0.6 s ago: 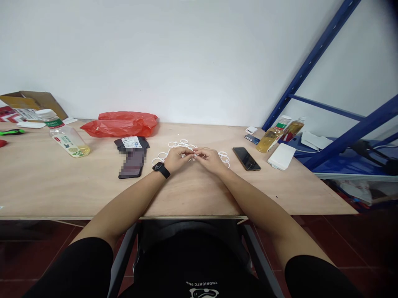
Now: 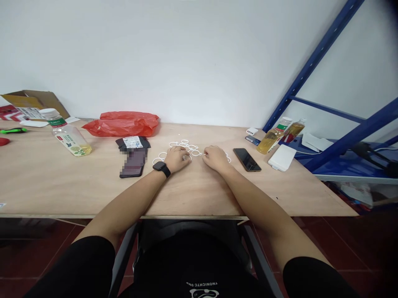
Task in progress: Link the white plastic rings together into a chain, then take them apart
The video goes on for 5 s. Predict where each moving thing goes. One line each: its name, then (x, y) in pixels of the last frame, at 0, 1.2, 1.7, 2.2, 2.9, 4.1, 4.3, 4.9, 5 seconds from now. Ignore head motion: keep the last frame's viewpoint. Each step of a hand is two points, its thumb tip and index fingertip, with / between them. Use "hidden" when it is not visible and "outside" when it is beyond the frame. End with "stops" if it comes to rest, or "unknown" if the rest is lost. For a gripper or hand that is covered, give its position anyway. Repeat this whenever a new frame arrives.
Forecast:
white plastic ring: hidden hidden hidden hidden (190, 162) (191, 161) (191, 161) (203, 159) (203, 158)
right hand: (205, 154)/(205, 155) (195, 154)/(192, 154) (198, 152)/(196, 153) (194, 156)/(192, 148) (193, 160)/(190, 158) (193, 157)/(193, 157) (193, 157)/(193, 158) (200, 154)/(199, 155) (200, 155)/(199, 156)

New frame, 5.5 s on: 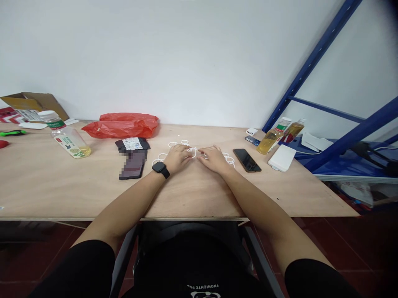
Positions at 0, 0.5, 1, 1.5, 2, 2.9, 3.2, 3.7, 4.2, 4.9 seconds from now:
white plastic ring: (193, 152) (189, 158) (190, 158) (199, 157) hidden hidden hidden hidden hidden hidden
left hand: (190, 157)/(191, 158) (193, 162)/(194, 152) (195, 161)/(195, 153) (184, 157)/(180, 158) (180, 156)/(182, 159) (191, 159)/(192, 159) (192, 161)/(193, 160) (193, 160)/(194, 152) (177, 154)/(176, 155) (182, 154)/(184, 155)
right hand: (199, 158)/(198, 153) (196, 157)/(192, 156) (196, 157)/(193, 156) (204, 155)/(200, 152) (199, 160)/(199, 162) (197, 157)/(194, 154) (197, 157)/(195, 157) (197, 155)/(195, 156) (206, 156)/(199, 153) (197, 162)/(201, 163)

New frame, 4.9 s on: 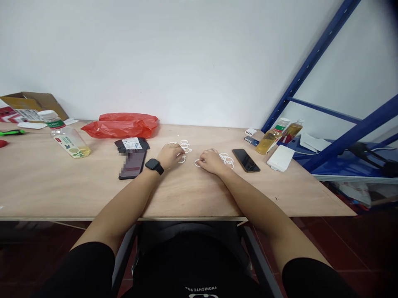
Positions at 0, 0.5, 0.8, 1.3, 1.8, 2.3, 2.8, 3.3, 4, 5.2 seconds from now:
white plastic ring: (182, 159) (184, 159) (190, 157) (193, 160) (200, 160) hidden hidden hidden hidden hidden
white plastic ring: hidden hidden hidden hidden hidden hidden hidden hidden (184, 154) (191, 160)
white plastic ring: hidden hidden (155, 163) (155, 163) (155, 163) (155, 163) (155, 163) (166, 164) (171, 167) (171, 167)
left hand: (182, 154)/(184, 155) (188, 153)/(189, 154) (190, 155)/(191, 157) (195, 154)/(189, 149) (186, 159)/(181, 156) (192, 162)/(194, 157) (193, 160)/(196, 156) (167, 154)/(164, 154) (183, 151)/(184, 152) (182, 150)/(182, 150)
right hand: (197, 162)/(201, 163) (193, 160)/(192, 154) (191, 161)/(191, 154) (195, 156)/(192, 158) (204, 156)/(200, 155) (192, 160)/(191, 158) (194, 157)/(192, 157) (199, 159)/(194, 158) (197, 156)/(195, 153) (196, 157)/(191, 156)

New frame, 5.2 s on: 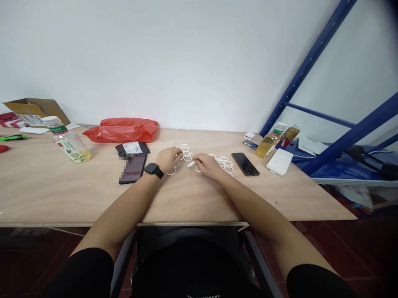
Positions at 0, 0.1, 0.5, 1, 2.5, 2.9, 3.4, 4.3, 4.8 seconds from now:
white plastic ring: (170, 171) (170, 171) (170, 171) (176, 173) (181, 176) (181, 176) (183, 170) (190, 161) (196, 155)
left hand: (182, 155)/(182, 154) (179, 156)/(175, 155) (180, 166)/(171, 163) (183, 157)/(184, 159) (193, 168)/(192, 161) (192, 165)/(189, 160) (183, 167)/(180, 168) (193, 164)/(192, 160) (185, 162)/(183, 160)
right hand: (196, 161)/(191, 160) (197, 159)/(192, 158) (204, 163)/(199, 163) (195, 166)/(198, 168) (194, 165)/(194, 167) (194, 163)/(194, 165) (201, 161)/(197, 159) (193, 163)/(192, 165) (201, 156)/(198, 157)

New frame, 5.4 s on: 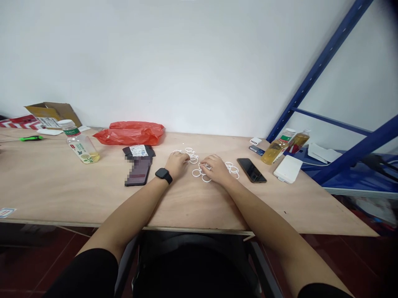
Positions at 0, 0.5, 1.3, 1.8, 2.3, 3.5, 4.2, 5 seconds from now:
white plastic ring: hidden hidden hidden hidden hidden hidden (187, 162) (196, 161)
left hand: (187, 161)/(188, 161) (186, 159)/(186, 160) (200, 168)/(202, 158) (200, 169)/(202, 161) (192, 165)/(190, 162) (200, 168)/(199, 159) (188, 164)/(187, 164) (198, 163)/(198, 156)
right hand: (201, 165)/(200, 165) (201, 165)/(200, 164) (201, 165)/(197, 153) (200, 165)/(195, 157) (203, 167)/(199, 167) (202, 164)/(198, 164) (204, 165)/(201, 163) (200, 164)/(196, 162)

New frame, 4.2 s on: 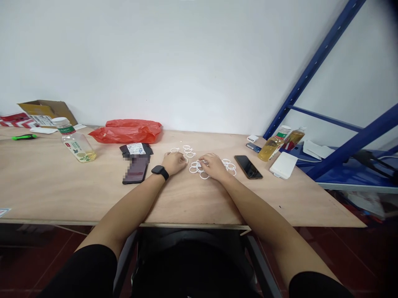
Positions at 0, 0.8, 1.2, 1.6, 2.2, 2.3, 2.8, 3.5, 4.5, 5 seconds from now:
white plastic ring: (185, 160) (194, 158) (193, 160) (193, 161) (193, 156) (194, 156) (195, 160) (195, 163) hidden hidden
left hand: (186, 162)/(185, 161) (196, 161)/(196, 154) (195, 162)/(196, 156) (196, 162)/(197, 160) (195, 160)/(195, 153) (194, 160)/(193, 154) (193, 161)/(192, 160) (193, 159)/(191, 161) (193, 159)/(195, 158) (197, 161)/(196, 162)

